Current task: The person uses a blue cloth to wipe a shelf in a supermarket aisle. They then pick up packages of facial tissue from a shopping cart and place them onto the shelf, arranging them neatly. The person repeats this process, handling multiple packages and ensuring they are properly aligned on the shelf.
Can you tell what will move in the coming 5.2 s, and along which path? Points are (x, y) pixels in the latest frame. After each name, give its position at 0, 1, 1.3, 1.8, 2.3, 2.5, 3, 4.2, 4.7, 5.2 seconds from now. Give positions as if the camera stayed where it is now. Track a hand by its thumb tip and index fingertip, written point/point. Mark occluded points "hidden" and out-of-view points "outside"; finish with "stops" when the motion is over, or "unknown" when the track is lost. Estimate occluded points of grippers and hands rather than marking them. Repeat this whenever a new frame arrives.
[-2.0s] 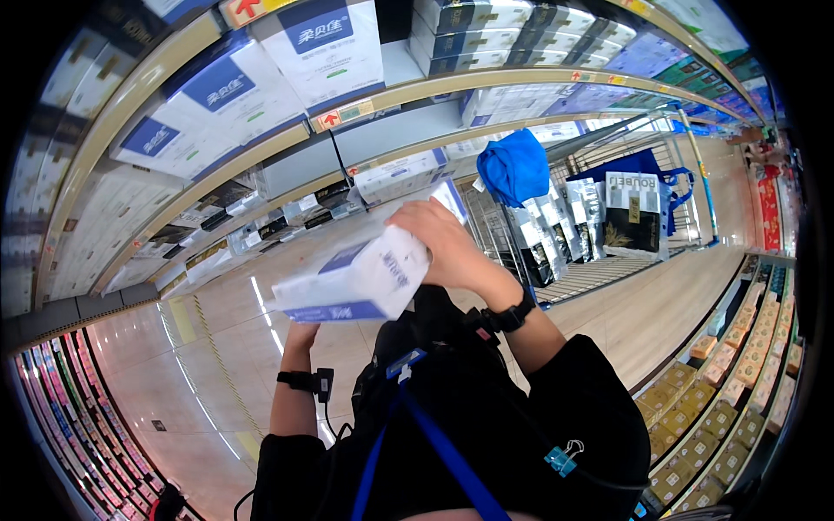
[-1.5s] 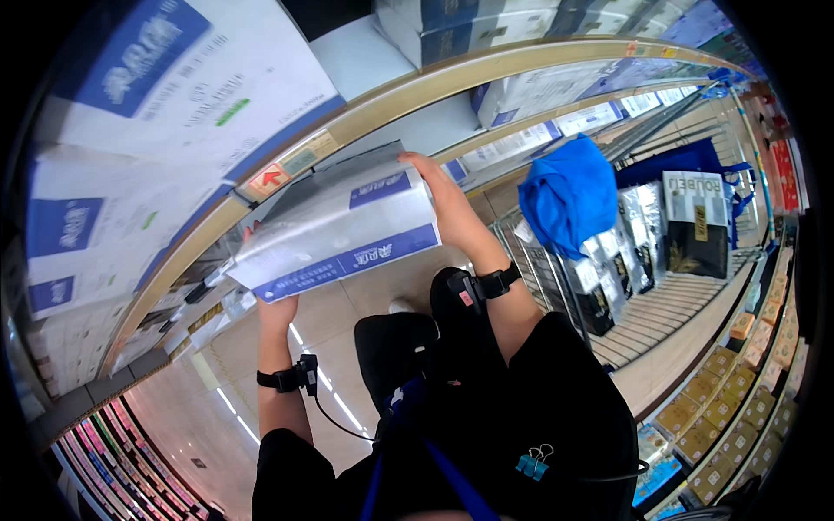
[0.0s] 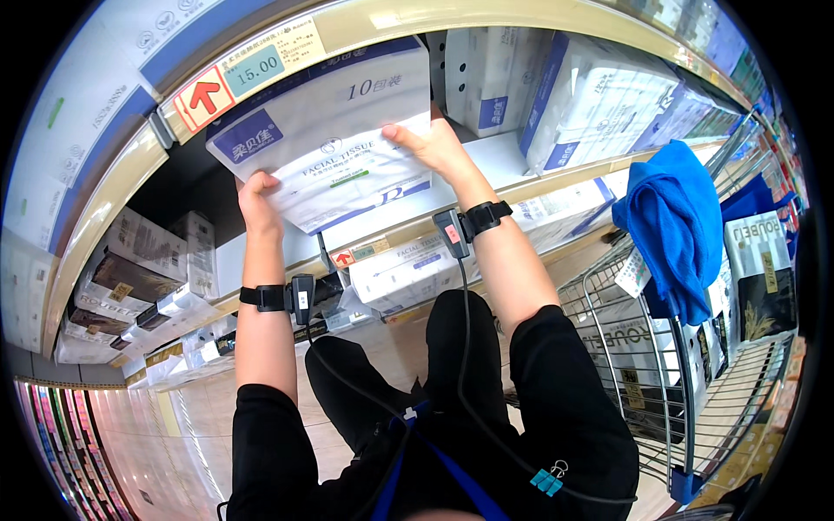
white and blue facial tissue pack: (332, 137) (340, 141) (345, 136) (356, 152) (353, 155) (362, 150) (375, 147) (381, 162) stops
left hand: (264, 175)/(267, 171) (271, 165)/(294, 153) (278, 165)/(297, 155) (288, 173)/(303, 167) (297, 188)/(314, 181) (300, 186)/(319, 178) (307, 183)/(324, 175) (309, 271)/(330, 279) (547, 239)/(549, 260) (681, 292)/(677, 301)
right hand: (384, 128)/(395, 106) (418, 119)/(401, 124) (440, 115)/(421, 118) (470, 118)/(440, 126) (449, 140)/(428, 141) (455, 138)/(435, 139) (476, 130)/(448, 131) (433, 230)/(428, 261) (752, 325)/(728, 335) (786, 281)/(782, 284)

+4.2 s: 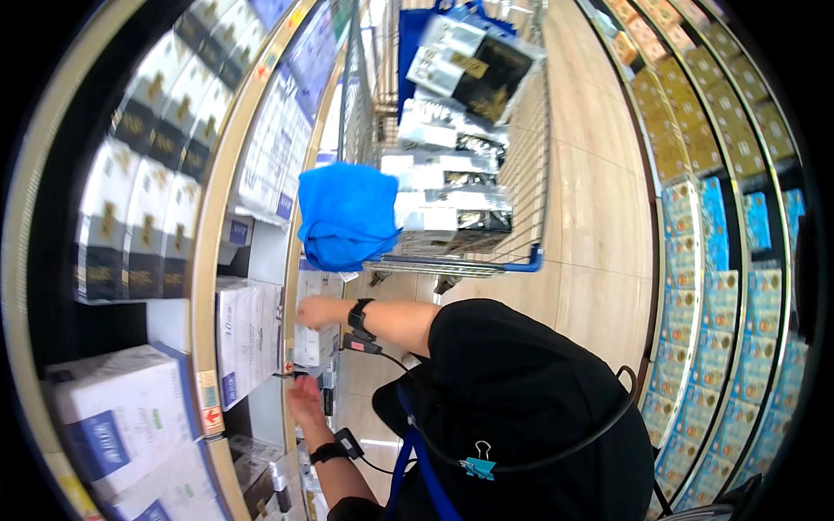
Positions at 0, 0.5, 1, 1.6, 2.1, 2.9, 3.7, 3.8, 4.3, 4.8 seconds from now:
black and white ROUBEIJ tissue pack: (472, 68) (472, 68) (462, 67) (456, 76) (500, 80) (370, 446) (355, 457) (354, 455) (350, 493) (350, 512)
left hand: (286, 386)/(296, 376) (309, 307)/(320, 305) (382, 224)/(390, 221) (408, 255)/(412, 247) (392, 370)/(398, 359) (393, 520)/(376, 487) (357, 500)/(367, 480) (354, 500)/(364, 480) outside/(351, 515) outside
right hand: (291, 317)/(307, 325) (440, 178)/(439, 191) (496, 38)/(498, 40) (472, 35)/(477, 43) (555, 57)/(579, 71) (333, 431)/(361, 414) (355, 426)/(379, 397) (353, 427)/(374, 397) (313, 490)/(318, 476) (325, 516)/(340, 497)

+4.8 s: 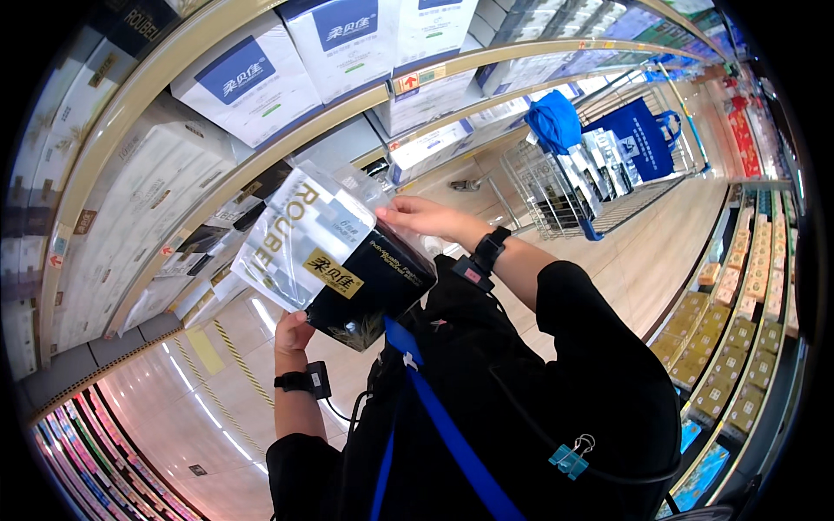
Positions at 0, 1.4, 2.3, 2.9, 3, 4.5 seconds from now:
black and white ROUBEIJ tissue pack: (334, 258) (401, 234) (364, 174) (350, 156) (346, 154) (339, 135)
left hand: (301, 315)/(307, 282) (363, 267)/(361, 239) (338, 164)/(339, 152) (325, 148)/(324, 133) (324, 148)/(324, 134) (317, 167)/(320, 142)
right hand: (381, 208)/(387, 218) (440, 281)/(430, 238) (380, 187)/(386, 184) (351, 168)/(369, 171) (346, 164)/(365, 169) (354, 165)/(351, 168)

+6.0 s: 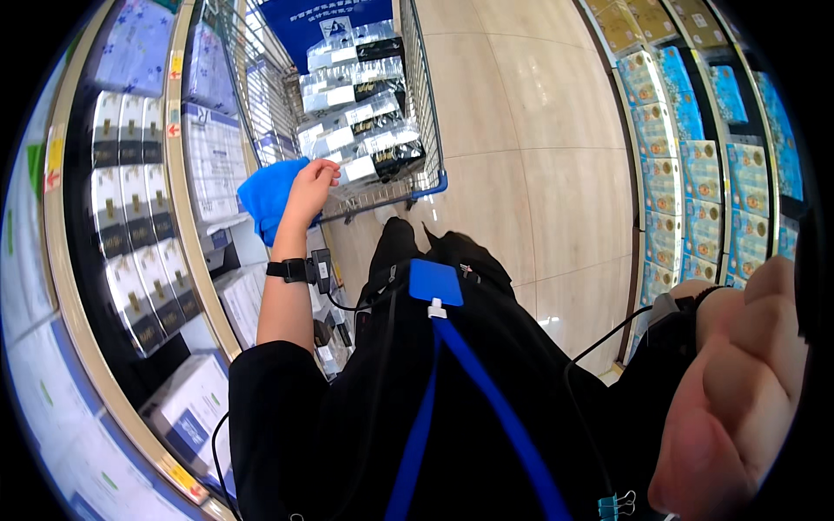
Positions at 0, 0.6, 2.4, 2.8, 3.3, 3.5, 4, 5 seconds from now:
black and white ROUBEIJ tissue pack: (378, 165) (369, 162) (368, 176) (369, 173) (369, 152) (367, 139) (403, 85) (379, 403)
left hand: (330, 167)/(336, 168) (346, 171)/(345, 174) (374, 163)/(368, 164) (370, 157)/(367, 167) (371, 147)/(371, 152) (363, 124)/(369, 131) (431, 132)/(422, 138) (378, 419)/(384, 418)
right hand: (596, 438)/(622, 414) (383, 38)/(386, 44) (378, 150)/(381, 144) (389, 163)/(389, 162) (389, 101)/(392, 107) (393, 82)/(395, 89) (432, 76)/(410, 42) (402, 347)/(347, 349)

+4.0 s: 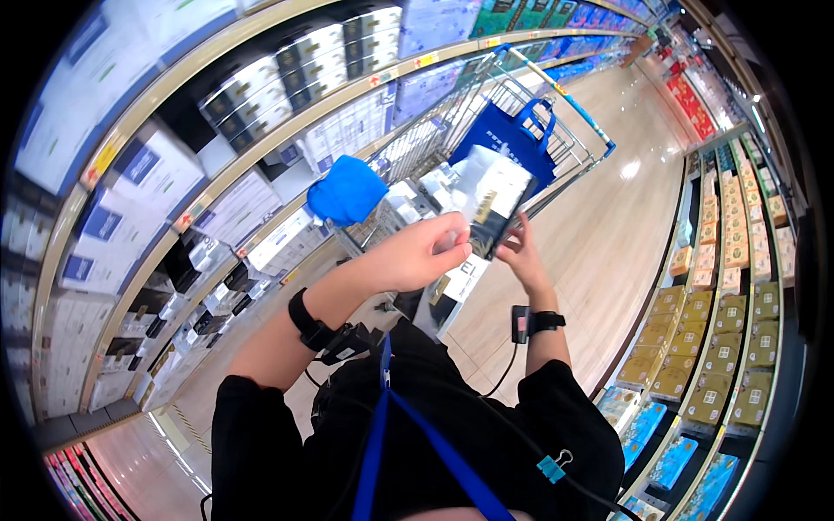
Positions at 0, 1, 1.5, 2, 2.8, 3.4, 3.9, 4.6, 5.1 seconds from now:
black and white ROUBEIJ tissue pack: hidden (167, 268) (167, 268) (167, 268) (167, 268) (167, 268) (189, 281) (190, 276) (190, 270)
black and white ROUBEIJ tissue pack: (476, 228) (210, 352) (196, 321) (181, 287) (172, 280) (174, 265) (173, 263) (173, 261) (173, 254)
left hand: (459, 250)/(451, 249) (198, 354)/(202, 360) (187, 326)/(187, 328) (185, 305)/(182, 299) (161, 271)/(162, 261) (167, 251)/(159, 237) (174, 250)/(159, 236) (175, 244)/(158, 231) (171, 243)/(153, 224)
right hand: (493, 246)/(508, 220) (270, 348)/(244, 302) (237, 324)/(226, 283) (217, 279)/(205, 253) (192, 248)/(189, 224) (208, 257)/(207, 237) (204, 270)/(206, 265) (203, 264)/(207, 261) (201, 258)/(205, 256)

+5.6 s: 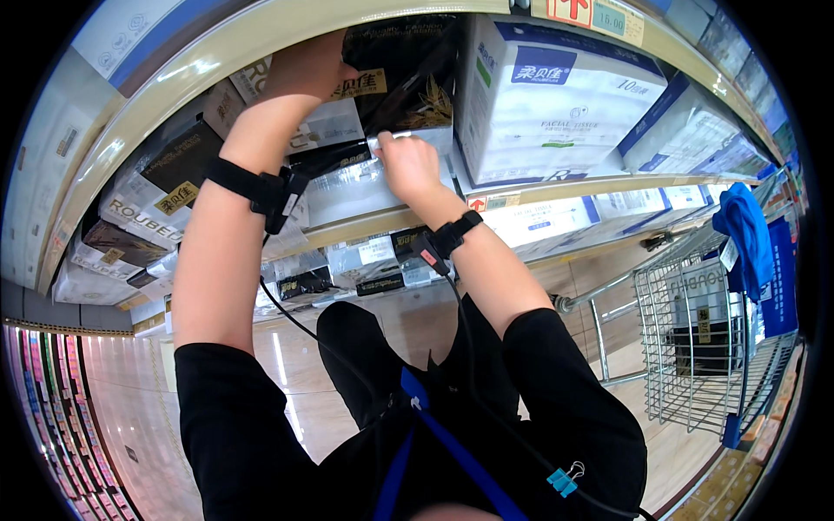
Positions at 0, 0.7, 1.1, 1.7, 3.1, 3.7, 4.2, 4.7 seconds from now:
black and white ROUBEIJ tissue pack: (365, 150) (354, 110) (353, 106) (358, 101) (358, 101) hidden hidden hidden
black and white ROUBEIJ tissue pack: (352, 83) (340, 52) (339, 47) (344, 56) (332, 38) hidden hidden hidden
left hand: (343, 69)/(335, 15) (337, 36)/outside (333, 31)/outside (331, 44)/(330, 2) (351, 13)/outside (406, 74)/(405, 61) (476, 241)/(477, 251) (739, 309)/(730, 316)
right hand: (378, 150)/(388, 148) (368, 107)/(363, 107) (366, 104)/(361, 102) (382, 172)/(393, 163) (386, 172)/(398, 167) (380, 186)/(386, 169) (636, 364)/(627, 365) (734, 333)/(728, 331)

